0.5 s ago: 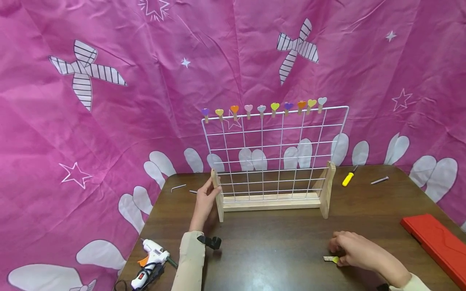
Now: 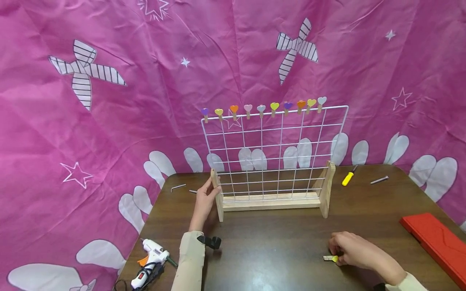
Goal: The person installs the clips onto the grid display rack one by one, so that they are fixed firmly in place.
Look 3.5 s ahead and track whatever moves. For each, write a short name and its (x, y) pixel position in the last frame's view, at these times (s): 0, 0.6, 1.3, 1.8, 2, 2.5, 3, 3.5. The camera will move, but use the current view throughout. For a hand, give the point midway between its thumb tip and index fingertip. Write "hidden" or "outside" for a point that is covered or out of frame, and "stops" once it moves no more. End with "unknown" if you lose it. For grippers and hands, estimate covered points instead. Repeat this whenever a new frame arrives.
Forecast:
wooden clip with yellow heart: (331, 259) (326, 255) (320, 215) (330, 170) (338, 143) (339, 105) (333, 103) (333, 103)
right hand: (336, 262) (332, 257) (324, 216) (335, 171) (344, 143) (342, 102) (335, 101) (333, 99)

